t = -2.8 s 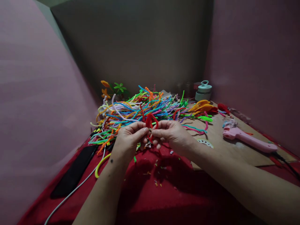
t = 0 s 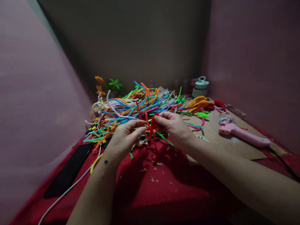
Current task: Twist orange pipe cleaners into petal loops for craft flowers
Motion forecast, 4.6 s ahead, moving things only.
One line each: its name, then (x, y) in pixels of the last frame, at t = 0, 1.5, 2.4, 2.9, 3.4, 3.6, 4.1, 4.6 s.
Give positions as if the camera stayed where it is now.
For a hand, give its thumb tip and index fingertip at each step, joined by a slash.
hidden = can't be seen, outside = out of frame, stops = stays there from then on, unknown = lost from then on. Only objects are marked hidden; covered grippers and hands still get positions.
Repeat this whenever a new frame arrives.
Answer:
red pipe cleaner petal: (152, 126) (149, 123) (144, 133) (145, 133) (145, 132) (145, 133) (146, 132) (146, 128)
left hand: (149, 129)/(148, 126) (151, 128)/(146, 132) (144, 130)/(145, 131) (147, 129)/(146, 133) (147, 128)/(146, 131) (147, 129)/(145, 134) (147, 129)/(144, 135) (145, 125)/(146, 129)
right hand: (153, 116)/(156, 122) (149, 125)/(146, 128) (141, 140)/(143, 144) (144, 138)/(146, 143) (145, 139)/(149, 144) (145, 139)/(149, 144) (142, 139)/(147, 144) (146, 132)/(150, 136)

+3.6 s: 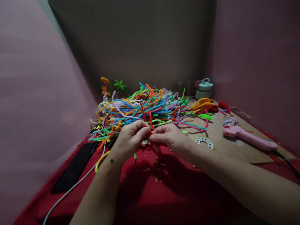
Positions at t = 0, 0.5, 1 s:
right hand: (150, 139)/(154, 144) (147, 138)/(152, 144) (151, 131)/(155, 136)

